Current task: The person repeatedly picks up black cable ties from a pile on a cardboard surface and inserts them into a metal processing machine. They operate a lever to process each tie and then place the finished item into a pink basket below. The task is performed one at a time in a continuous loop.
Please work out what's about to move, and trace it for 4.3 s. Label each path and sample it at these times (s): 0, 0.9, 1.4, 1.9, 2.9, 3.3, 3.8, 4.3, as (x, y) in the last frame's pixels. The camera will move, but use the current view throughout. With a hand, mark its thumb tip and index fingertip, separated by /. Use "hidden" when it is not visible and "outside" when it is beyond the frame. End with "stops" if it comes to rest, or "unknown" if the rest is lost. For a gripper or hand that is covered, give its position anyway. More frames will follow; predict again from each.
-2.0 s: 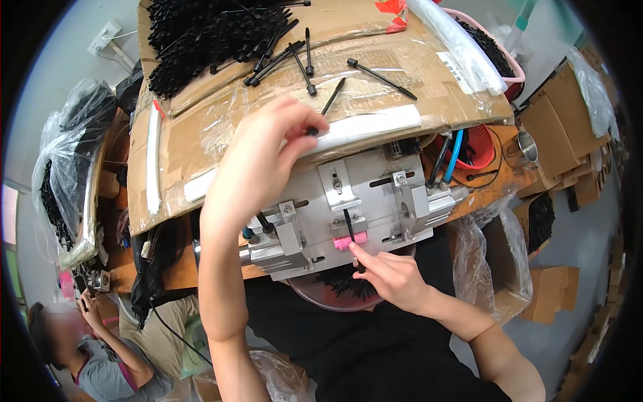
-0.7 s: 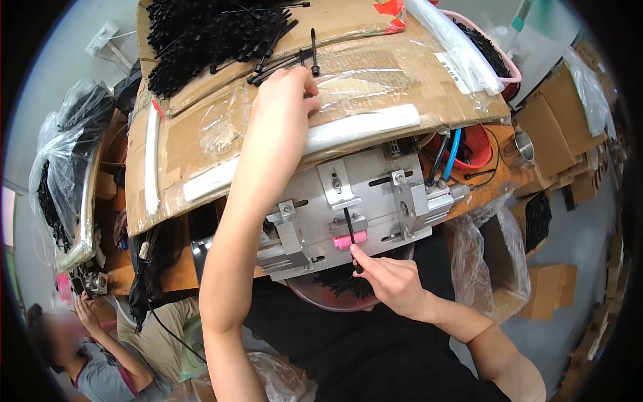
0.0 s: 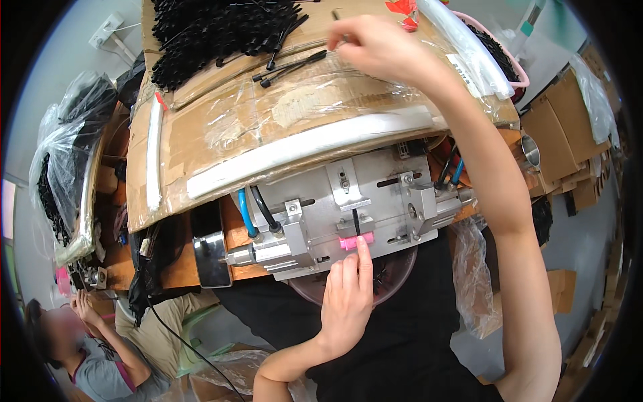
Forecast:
black cable tie: (337, 20) (354, 229) hidden hidden hidden hidden hidden hidden
black cable tie: (286, 66) (259, 97) (353, 227) (354, 224) hidden hidden hidden hidden
black cable tie: (294, 69) (294, 69) (305, 87) (404, 207) (359, 211) (359, 211) (359, 211) (353, 211)
bunch of black cable ties: hidden hidden hidden hidden (253, 26) (272, 41) (311, 54) (321, 51)
black cable tie: hidden hidden hidden hidden hidden (240, 63) (253, 99) (231, 124)
left hand: (356, 278)/(360, 238) (242, 125)/(254, 89) (363, 276)/(359, 242) (365, 273)/(357, 238) (224, 97)/(228, 72) (236, 74)/(233, 66) (234, 121)/(236, 109) (248, 180)/(250, 158)
right hand: (344, 51)/(337, 46) (363, 271)/(355, 232) (318, 90)/(315, 78) (390, 261)/(397, 241) (317, 87)/(315, 72) (264, 22)/(261, 20) (358, 89)/(359, 69) (388, 207)/(384, 204)

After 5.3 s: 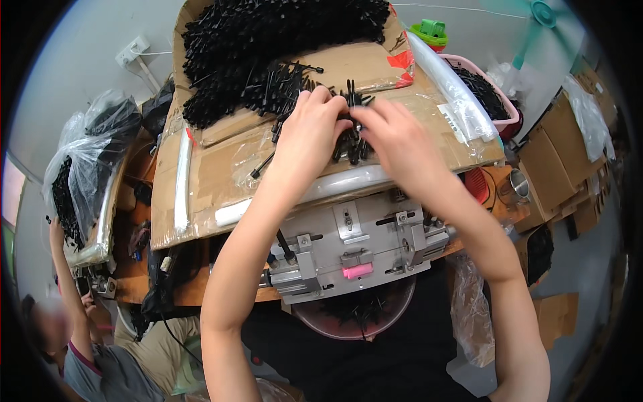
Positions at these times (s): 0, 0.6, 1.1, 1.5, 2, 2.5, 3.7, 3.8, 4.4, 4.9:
bunch of black cable ties: (347, 123) (342, 135) stops
black cable tie: hidden (250, 82) (340, 264) (357, 254) hidden hidden hidden hidden hidden hidden
black cable tie: hidden (338, 71) (427, 121) (473, 144) (364, 268) hidden hidden hidden hidden hidden
black cable tie: hidden (325, 180) (325, 180) (325, 180) (339, 192) (353, 265) hidden hidden hidden hidden
black cable tie: hidden hidden hidden hidden hidden hidden (287, 130) (263, 169) (358, 254) hidden
black cable tie: hidden hidden hidden hidden hidden hidden (353, 62) (403, 53) (488, 154) (360, 266)
left hand: (346, 121)/(343, 109) (213, 84)/(234, 76) (351, 310)/(352, 278) (357, 307)/(362, 265) (340, 202)/(332, 171) (361, 309)/(359, 280) (268, 145)/(273, 137) (280, 180)/(280, 164) (367, 298)/(364, 263) (325, 164)/(326, 149)
right hand: (368, 135)/(360, 118) (358, 52)/(348, 55) (468, 135)/(442, 121) (495, 193)/(486, 169) (371, 305)/(369, 275) (378, 301)/(384, 264) (381, 57)/(380, 49) (404, 64)/(402, 59) (479, 195)/(482, 183) (365, 303)/(361, 272)

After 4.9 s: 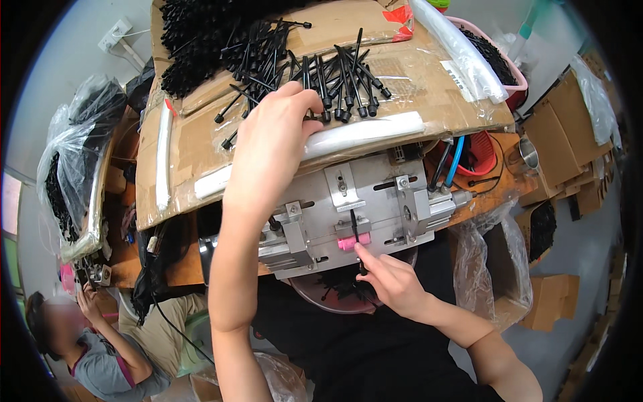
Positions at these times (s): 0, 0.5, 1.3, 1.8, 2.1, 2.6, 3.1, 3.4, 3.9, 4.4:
black cable tie: (306, 78) (285, 130) (346, 225) hidden hidden hidden hidden hidden hidden hidden
black cable tie: hidden hidden (482, 84) (353, 231) (360, 237) hidden hidden hidden hidden hidden
black cable tie: hidden hidden hidden (313, 77) (323, 164) (353, 222) hidden hidden hidden hidden
black cable tie: hidden hidden hidden hidden hidden (348, 12) (359, 237) (358, 231) hidden hidden
black cable tie: hidden hidden hidden hidden hidden hidden hidden (253, 85) (354, 224) hidden
left hand: (313, 121)/(313, 105) (278, 169)/(284, 150) (351, 281)/(349, 238) (330, 121)/(324, 107) (319, 235)/(333, 198) (368, 272)/(359, 236) (285, 97)/(272, 91) (275, 139)/(270, 125) (360, 285)/(358, 237) (311, 103)/(315, 79)
right hand: (362, 275)/(358, 242) (399, 152)/(389, 127) (478, 155)/(480, 136) (358, 273)/(355, 243) (385, 207)/(373, 175) outside/(354, 1) (369, 276)/(361, 251) (369, 275)/(361, 246) (395, 273)/(410, 228) (367, 105)/(362, 101)

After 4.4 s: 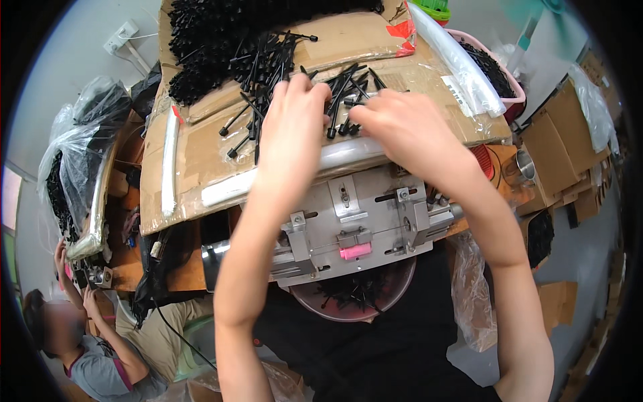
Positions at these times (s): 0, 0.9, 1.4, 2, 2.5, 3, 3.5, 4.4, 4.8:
black cable tie: (241, 144) (241, 144) (241, 144) (245, 155) (291, 188) (354, 233) hidden hidden hidden
black cable tie: hidden (334, 230) (346, 236) hidden hidden hidden hidden hidden hidden
black cable tie: hidden (420, 88) (445, 151) (357, 238) hidden hidden hidden hidden hidden
black cable tie: hidden hidden hidden hidden (391, 61) (481, 113) (356, 244) hidden hidden
black cable tie: hidden hidden hidden hidden hidden hidden hidden (297, 202) (356, 234)
black cable tie: hidden hidden hidden hidden hidden hidden hidden (353, 66) (474, 77)
left hand: (317, 118)/(321, 95) (347, 282)/(345, 242) (358, 284)/(356, 245) (222, 183)/(232, 173) (296, 256)/(310, 229) (354, 288)/(358, 245) (274, 139)/(268, 117) (307, 273)/(317, 242) (354, 289)/(359, 248)
right hand: (371, 122)/(365, 118) (456, 101)/(433, 90) (423, 239)/(434, 219) (364, 286)/(358, 252) (399, 85)/(393, 75) (468, 173)/(473, 153) (358, 286)/(357, 253) (368, 72)/(371, 60) (492, 127)/(478, 103)

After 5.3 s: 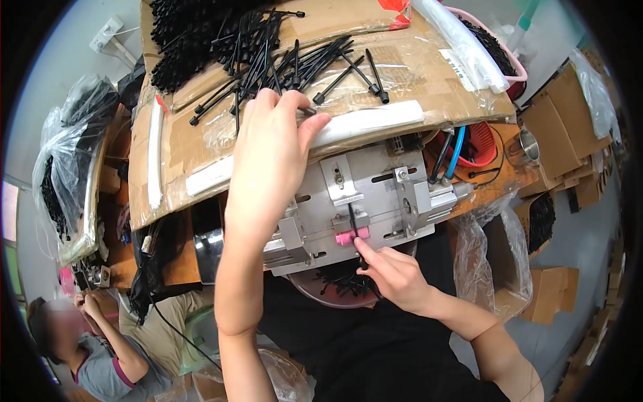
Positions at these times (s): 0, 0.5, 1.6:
black cable tie: (304, 110) (336, 219) hidden
left hand: (314, 118)/(301, 105) (344, 279)/(345, 245) (308, 230)/(326, 192)
right hand: (362, 271)/(358, 237) (401, 166)/(402, 135) (395, 40)/(396, 32)

